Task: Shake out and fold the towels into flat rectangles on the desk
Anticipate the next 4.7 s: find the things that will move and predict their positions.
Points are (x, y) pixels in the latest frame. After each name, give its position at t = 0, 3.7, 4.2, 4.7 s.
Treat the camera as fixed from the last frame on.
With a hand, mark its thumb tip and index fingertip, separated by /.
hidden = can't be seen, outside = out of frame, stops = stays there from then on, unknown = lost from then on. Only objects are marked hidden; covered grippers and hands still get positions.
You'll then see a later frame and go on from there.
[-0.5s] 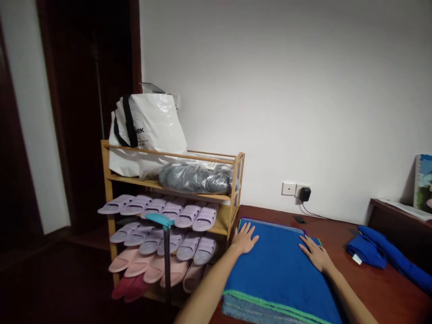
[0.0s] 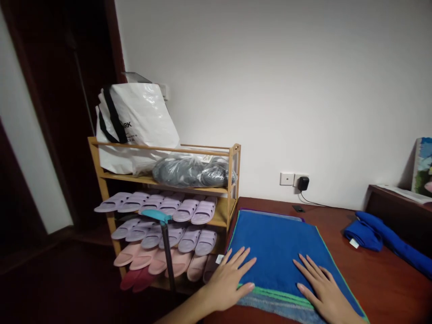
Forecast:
blue towel with white tag: (362, 236) (362, 236) (356, 233) (352, 261)

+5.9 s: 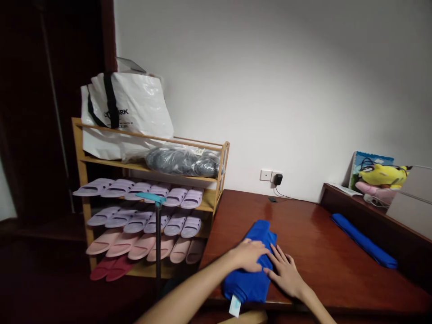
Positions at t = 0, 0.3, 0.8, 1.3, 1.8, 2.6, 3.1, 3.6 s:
blue towel with white tag: (252, 264) (248, 258) (268, 263) (263, 260) (286, 262) (281, 262) (276, 265) (276, 262)
left hand: (263, 267)/(271, 253) (233, 230)/(240, 224) (240, 243)/(243, 233) (226, 245)/(233, 234) (263, 256)/(266, 237) (234, 246)/(240, 233) (196, 279)/(211, 267) (233, 237)/(234, 226)
right hand: (267, 270)/(266, 251) (272, 273)/(270, 253) (311, 278)/(304, 254) (294, 270)/(294, 251) (313, 250)/(311, 239) (313, 254)/(311, 242) (320, 256)/(318, 244) (320, 244)/(324, 238)

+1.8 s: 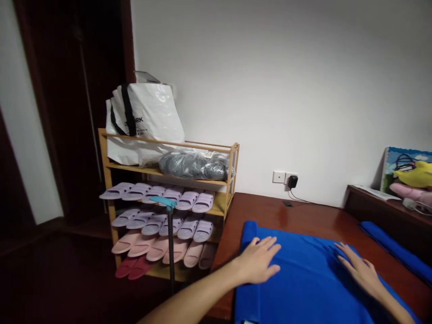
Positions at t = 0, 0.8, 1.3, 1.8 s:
blue towel with white tag: (307, 279) (301, 279) (295, 283) (295, 278)
left hand: (279, 271)/(283, 248) (246, 256)/(252, 242) (204, 292)/(221, 279) (245, 245)/(246, 232)
right hand: (340, 265)/(337, 251) (340, 270)/(337, 254) (349, 273)/(346, 257) (348, 257)/(352, 249)

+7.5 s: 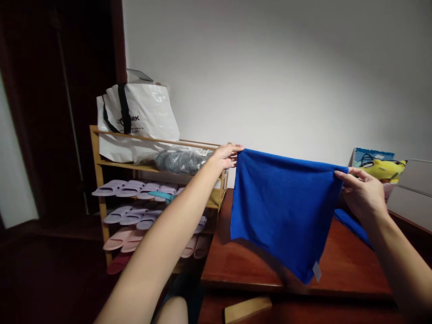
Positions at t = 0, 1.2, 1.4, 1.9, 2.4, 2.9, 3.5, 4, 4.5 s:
blue towel with white tag: (283, 209) (271, 193) (269, 194) (257, 188) (264, 243) (260, 268) (260, 266) (261, 261) (261, 254)
left hand: (246, 149)/(241, 147) (234, 155)/(234, 154) (233, 153)/(232, 151) (215, 145)/(214, 136) (215, 184)/(214, 177) (236, 214)/(236, 209) (245, 225)/(242, 216) (246, 221)/(244, 213) (250, 245)/(248, 230)

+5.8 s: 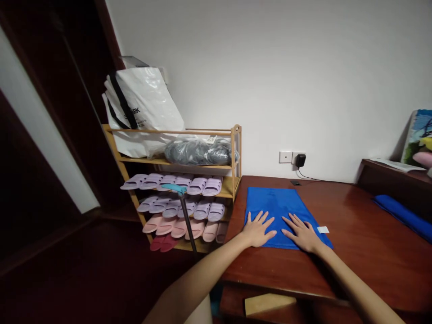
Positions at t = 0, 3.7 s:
blue towel with white tag: (280, 216) (261, 195)
blue towel with white tag: (405, 216) (286, 263)
left hand: (278, 232)/(275, 218) (272, 289)/(280, 265)
right hand: (282, 231)/(282, 218) (278, 255)/(289, 264)

